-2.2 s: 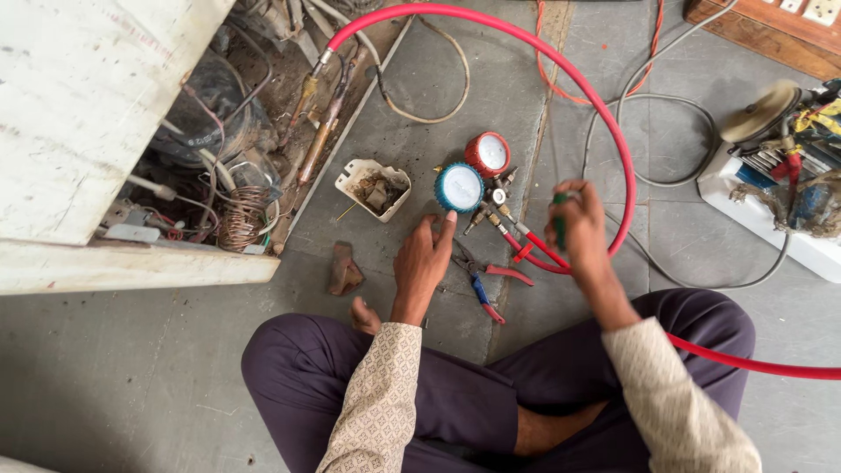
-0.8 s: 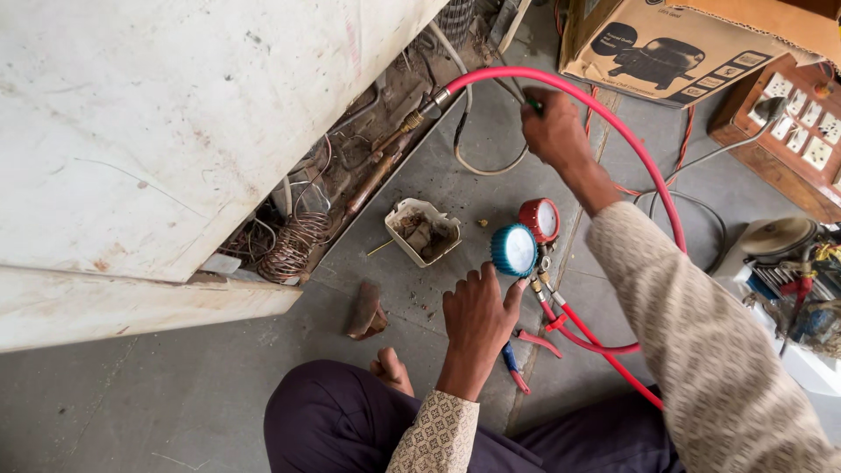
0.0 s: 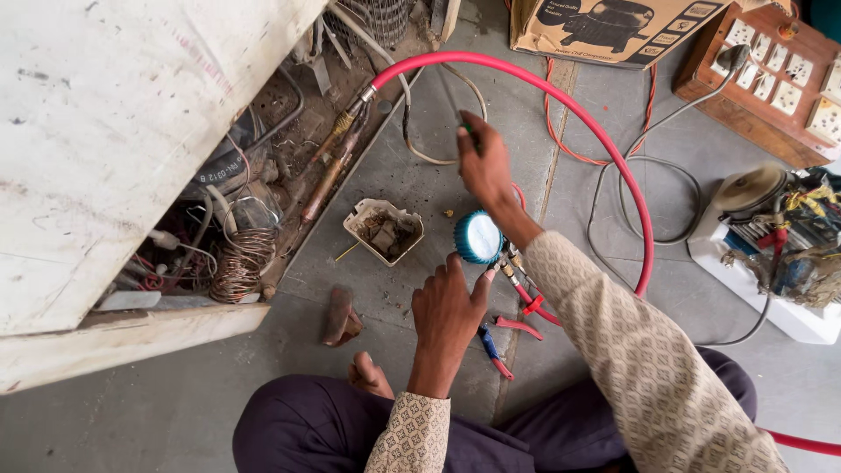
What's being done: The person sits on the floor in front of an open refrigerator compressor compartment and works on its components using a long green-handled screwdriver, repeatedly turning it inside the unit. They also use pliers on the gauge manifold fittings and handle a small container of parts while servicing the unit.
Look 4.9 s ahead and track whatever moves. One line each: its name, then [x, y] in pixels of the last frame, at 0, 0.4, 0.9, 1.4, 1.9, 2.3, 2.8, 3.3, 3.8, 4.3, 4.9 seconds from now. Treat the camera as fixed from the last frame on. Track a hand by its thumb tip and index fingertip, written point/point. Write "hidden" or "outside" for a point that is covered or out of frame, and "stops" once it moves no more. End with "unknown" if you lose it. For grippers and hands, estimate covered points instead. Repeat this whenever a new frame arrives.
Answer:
long green-handled screwdriver: [456, 108] [541, 215] [534, 258] [508, 270] [429, 353] [416, 365] [421, 363] [422, 364] [401, 383] [371, 375] [367, 381]
small metal screw: hidden hidden hidden hidden [281, 269] [290, 274] [291, 275] [288, 273] [241, 271] [182, 257] [172, 267]
left hand: [489, 274]/[455, 261] [409, 283]/[400, 286] [433, 374]/[415, 343] [418, 346]/[407, 342] [287, 285]/[302, 271] [289, 289]/[306, 268] [287, 289]/[304, 269] [286, 287]/[303, 268] [236, 290]/[259, 268] [178, 282]/[209, 239] [167, 290]/[189, 243]
right hand: [461, 127]/[463, 111] [557, 283]/[557, 253] [562, 331]/[561, 301] [541, 338]/[537, 307] [490, 429]/[481, 391] [489, 430]/[476, 391] [504, 425]/[485, 388] [505, 422]/[480, 392] [498, 443]/[465, 418] [491, 449]/[458, 413] [491, 455]/[462, 415]

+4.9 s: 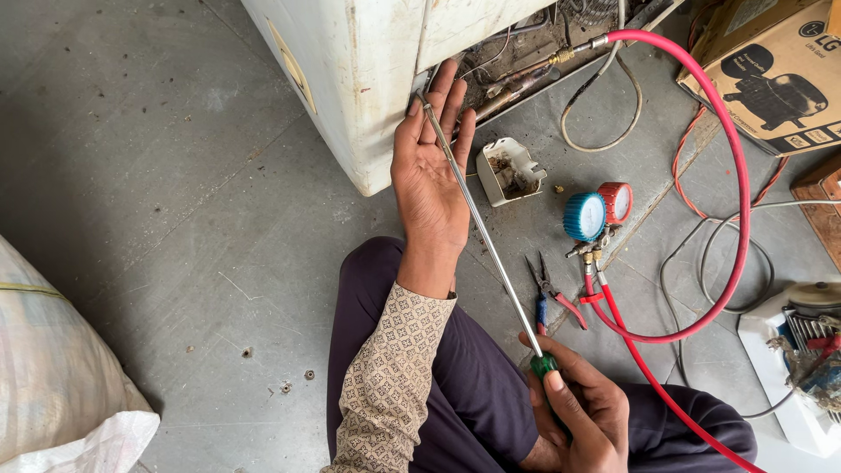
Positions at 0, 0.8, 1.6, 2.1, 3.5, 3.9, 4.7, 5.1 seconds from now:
long green-handled screwdriver: [498, 265] [505, 265] [513, 259] [516, 267] [530, 281] [522, 266] [522, 271] [519, 279]
left hand: [411, 111]/[439, 86] [415, 113]/[436, 94] [420, 117]/[434, 91] [420, 118]/[427, 86] [427, 128]/[441, 89] [428, 137]/[436, 91] [426, 131]/[426, 87] [427, 141]/[455, 120]
right hand: [552, 376]/[531, 341] [562, 375]/[540, 343] [565, 382]/[565, 355] [563, 383]/[566, 355] [614, 373]/[567, 363] [605, 361]/[554, 355] [587, 375]/[585, 346] [594, 368]/[545, 366]

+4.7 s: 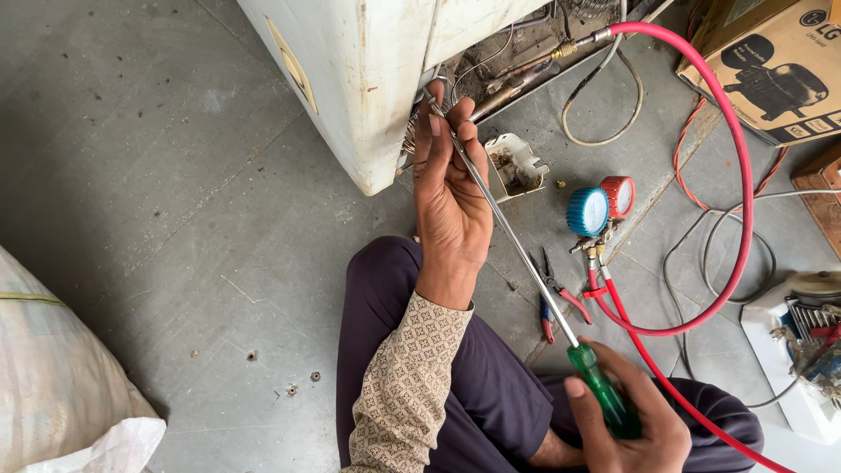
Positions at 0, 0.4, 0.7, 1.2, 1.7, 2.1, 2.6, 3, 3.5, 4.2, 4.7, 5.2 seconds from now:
long green-handled screwdriver: [531, 268] [528, 277] [542, 271] [551, 271] [554, 271] [546, 273] [544, 275] [544, 280] [539, 275] [525, 281] [525, 275] [524, 271]
small metal screw: [427, 93] [434, 107] [434, 109] [432, 100] [431, 100] [430, 100] [430, 99] [429, 98] [425, 99] [422, 99] stops
left hand: [432, 130]/[430, 85] [433, 140]/[461, 118] [438, 141]/[469, 118] [453, 149]/[479, 140] [459, 151]/[479, 144] [458, 149]/[475, 140] [446, 149]/[467, 139] [451, 146]/[467, 140] [445, 150]/[469, 139] [441, 155]/[463, 152] stops
right hand: [598, 371]/[594, 341] [604, 363]/[554, 362] [600, 380]/[597, 351] [613, 390]/[621, 360] [625, 386]/[626, 366] [609, 393]/[620, 370] [620, 393]/[624, 376] [618, 398]/[622, 373] [624, 391]/[604, 373] [609, 393]/[572, 383] [601, 396]/[583, 365] [602, 395]/[578, 375]

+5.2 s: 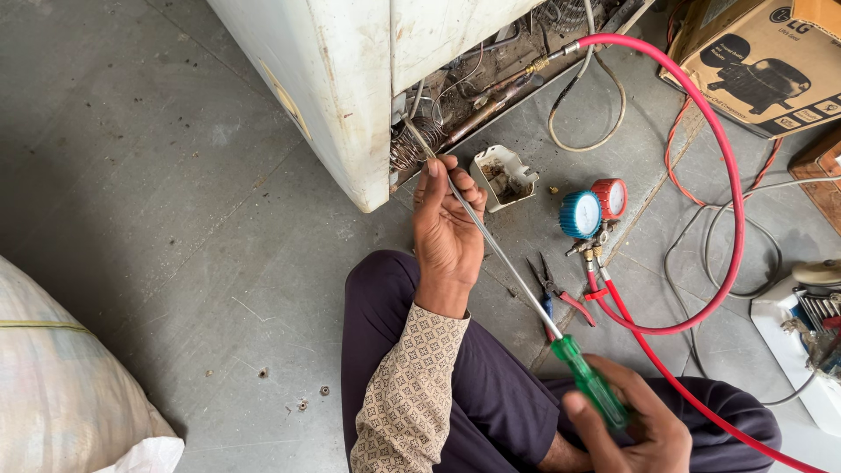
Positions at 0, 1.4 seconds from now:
right hand: [600, 390]/[578, 374] [581, 391]/[573, 369]

